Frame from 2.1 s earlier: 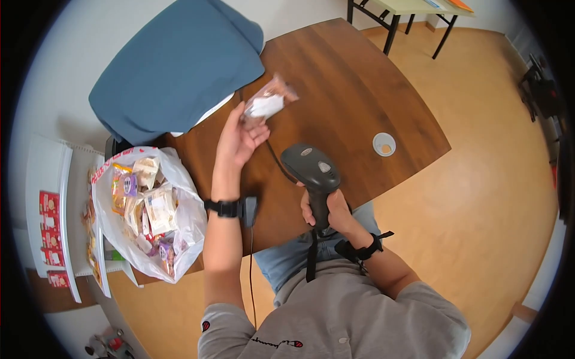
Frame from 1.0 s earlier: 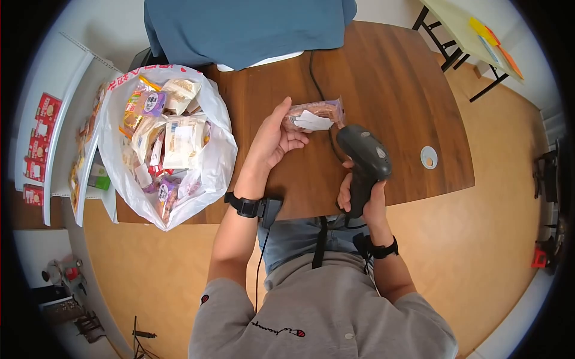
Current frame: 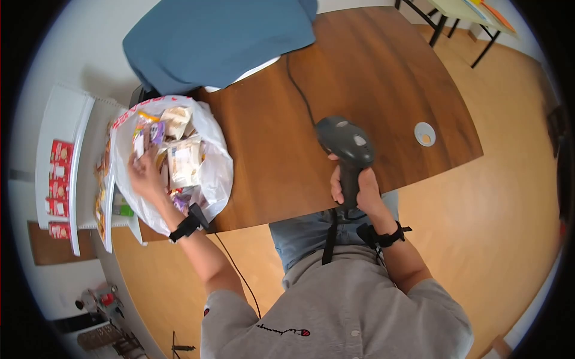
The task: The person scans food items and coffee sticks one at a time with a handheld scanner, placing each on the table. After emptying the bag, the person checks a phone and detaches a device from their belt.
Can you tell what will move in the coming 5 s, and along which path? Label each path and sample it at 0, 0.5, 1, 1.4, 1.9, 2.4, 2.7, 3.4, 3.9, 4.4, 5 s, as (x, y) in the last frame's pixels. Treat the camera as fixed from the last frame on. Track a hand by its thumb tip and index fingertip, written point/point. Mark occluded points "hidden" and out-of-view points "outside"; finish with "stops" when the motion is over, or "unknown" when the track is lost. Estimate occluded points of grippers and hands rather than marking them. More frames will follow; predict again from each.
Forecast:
clear snack packet with white label: (141, 144) (296, 103) (312, 99) (376, 56) (381, 52) stops
purple snack packet: (156, 133) (156, 133) (156, 133) (156, 133) (157, 133) (155, 127) (228, 112) (308, 107) (379, 72) stops
white pastry packet: (185, 162) (185, 162) (185, 162) (185, 162) (185, 162) (185, 162) (185, 162) (185, 162) (185, 162) (185, 162) (188, 151)
left hand: (146, 154)/(133, 155) (265, 96)/(286, 107) (282, 85)/(304, 100) (353, 42)/(359, 64) (165, 128)/(155, 126) (167, 131)/(149, 119) (218, 107)/(212, 99) (291, 115)/(284, 99) (347, 77)/(338, 61) (183, 177)/(165, 178) (194, 160)/(175, 163)

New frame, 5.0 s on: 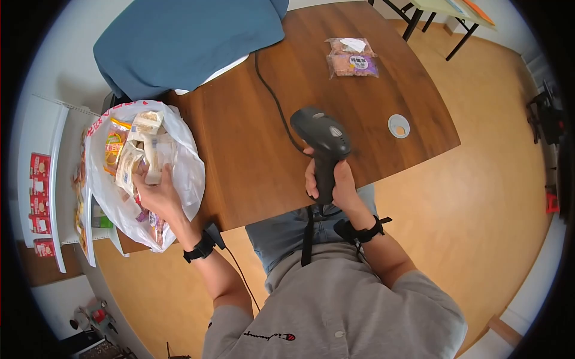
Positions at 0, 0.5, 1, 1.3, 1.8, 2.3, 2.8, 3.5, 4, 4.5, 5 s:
black handheld barcode scanner: (323, 142) (319, 143) (318, 139) (322, 141) (321, 142) (324, 141) (311, 149) (311, 144) (327, 147) (324, 145) (321, 145)
white pastry packet: (159, 156) (248, 115) (277, 101) (322, 45) (313, 38) stops
white pastry packet: (128, 166) (128, 166) (128, 166) (128, 166) (127, 162) (132, 165) (256, 98) (274, 93) (335, 49) stops
white pastry packet: (146, 125) (146, 125) (146, 125) (146, 125) (146, 125) (146, 125) (146, 125) (146, 125) (146, 125) (154, 127) (170, 91)
left hand: (165, 166)/(147, 170) (225, 115)/(220, 107) (255, 92)/(252, 84) (299, 57)/(295, 52) (125, 163)/(113, 161) (130, 166)/(122, 163) (240, 92)/(237, 92) (262, 80)/(256, 80) (267, 64)/(262, 59) (159, 119)/(140, 112) (148, 95)/(151, 93)
right hand: (350, 160)/(307, 149) (347, 165)/(303, 154) (344, 155)/(303, 149) (347, 156)/(305, 148) (349, 157)/(305, 148) (351, 160)/(307, 148) (339, 167)/(298, 160) (341, 157)/(300, 153) (355, 159)/(313, 152) (354, 159)/(314, 151) (345, 159)/(312, 158)

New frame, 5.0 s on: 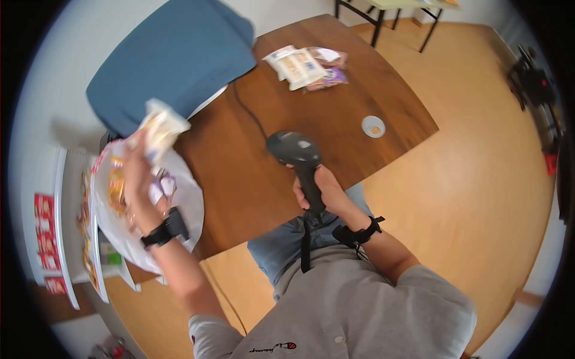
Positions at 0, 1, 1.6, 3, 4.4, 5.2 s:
black handheld barcode scanner: (297, 157) (277, 177) (280, 173) (279, 175) (291, 154) (291, 150)
white pastry packet: (162, 128) (240, 130) (268, 86) (282, 85) stops
white stick sachet: hidden (141, 203) (141, 203) (134, 193) (306, 87) (314, 108)
red coffee stick: hidden (136, 210) (136, 210) (127, 204) (264, 56) (248, 140)
left hand: (143, 133)/(145, 131) (229, 127)/(220, 132) (249, 84)/(258, 81) (136, 228)/(132, 224) (257, 73)/(259, 73) (227, 148)/(228, 143)
right hand: (320, 165)/(293, 170) (298, 198)/(282, 193) (295, 205)/(284, 190) (298, 203)/(284, 192) (312, 173)/(288, 163) (311, 169)/(286, 161)

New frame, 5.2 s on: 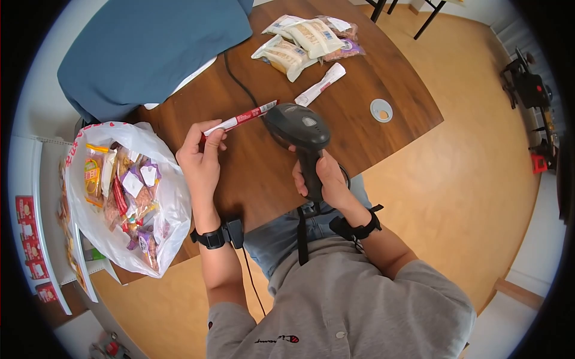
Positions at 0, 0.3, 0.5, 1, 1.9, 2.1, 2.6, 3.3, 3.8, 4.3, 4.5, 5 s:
red coffee stick: (241, 118) (233, 88) (262, 44) (279, 39) stops
purple snack packet: (148, 247) (148, 247) (148, 247) (140, 243) (121, 232) (178, 139) (238, 113) (246, 63) (315, 66) stops
purple snack packet with white label: (135, 189) (135, 189) (135, 189) (135, 189) (135, 189) (135, 189) (135, 189) (135, 189) (135, 189) (135, 189) (134, 186) (112, 173)
left hand: (218, 130)/(219, 123) (212, 106)/(217, 97) (250, 66)/(260, 62) (139, 192)/(135, 185) (144, 243)/(121, 232) (187, 162)/(170, 142) (236, 132)/(222, 109) (223, 84)/(222, 80) (227, 98)/(231, 88) (137, 202)/(123, 207) (143, 193)/(124, 199) (121, 190)/(113, 186)
right hand: (328, 159)/(291, 146) (326, 160)/(291, 150) (327, 162)/(292, 146) (328, 162)/(291, 144) (329, 162)/(292, 143) (329, 164)/(292, 147) (320, 165)/(288, 153) (326, 164)/(294, 145) (330, 167)/(299, 160) (329, 162)/(294, 144) (330, 163)/(294, 144) (329, 166)/(294, 149)

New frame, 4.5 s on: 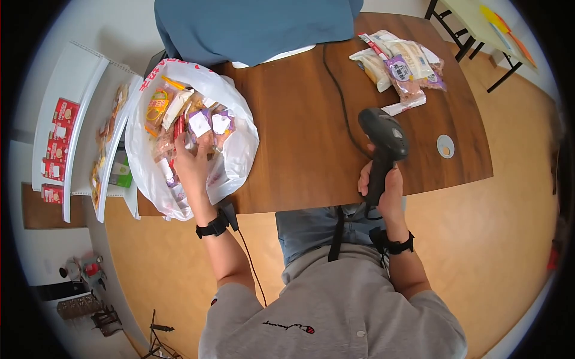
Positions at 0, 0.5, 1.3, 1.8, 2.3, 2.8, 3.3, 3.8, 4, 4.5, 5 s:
black handheld barcode scanner: (385, 142) (382, 145) (373, 143) (375, 141) (378, 145) (377, 141) (378, 144) (379, 144) (377, 143) (377, 140) (382, 141)
purple snack packet with white label: (201, 128) (190, 106) (317, 105) (338, 49) (408, 54) stops
purple snack packet with white label: (221, 126) (221, 126) (221, 126) (221, 126) (221, 126) (221, 126) (207, 124) (322, 93) (320, 100) (319, 93) (359, 49)
left hand: (209, 137)/(185, 137) (192, 124)/(185, 118) (305, 108)/(298, 94) (325, 54)/(329, 53) (328, 85)/(331, 82) (223, 137)/(206, 136) (207, 134)/(200, 133) (308, 96)/(298, 80) (311, 103)/(301, 85) (305, 94)/(299, 91) (350, 54)/(353, 61)
right hand: (400, 170)/(370, 145) (398, 173)/(369, 150) (392, 172)/(361, 158) (394, 170)/(365, 154) (395, 172)/(367, 156) (397, 167)/(365, 146) (397, 169)/(366, 155) (397, 173)/(368, 154) (396, 168)/(365, 151) (397, 165)/(365, 147) (399, 168)/(369, 147)

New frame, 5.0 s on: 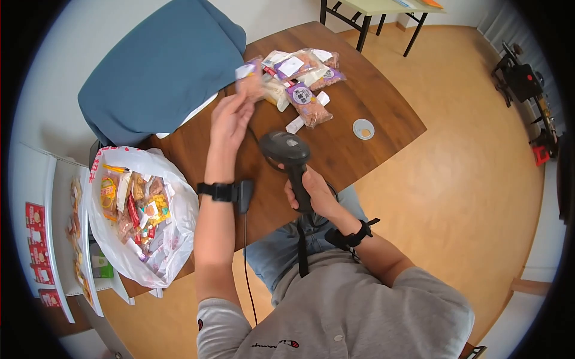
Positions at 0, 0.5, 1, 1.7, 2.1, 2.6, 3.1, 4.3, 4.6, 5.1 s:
purple snack packet with white label: (251, 81) (269, 83) stops
white pastry packet: (123, 191) (123, 191) (123, 191) (114, 182) (152, 167) (231, 126) (240, 126) (269, 73) stops
red coffee stick: (133, 212) (133, 212) (133, 212) (133, 212) (133, 212) (133, 212) (133, 212) (133, 212) (130, 202) (131, 200)
left hand: (239, 92)/(244, 96) (236, 124)/(237, 118) (121, 195)/(114, 197) (114, 195)/(109, 193) (131, 181)/(130, 172) (224, 140)/(217, 138) (232, 142)/(224, 139) (139, 229)/(133, 232) (136, 214)/(128, 221) (137, 212)/(128, 217)

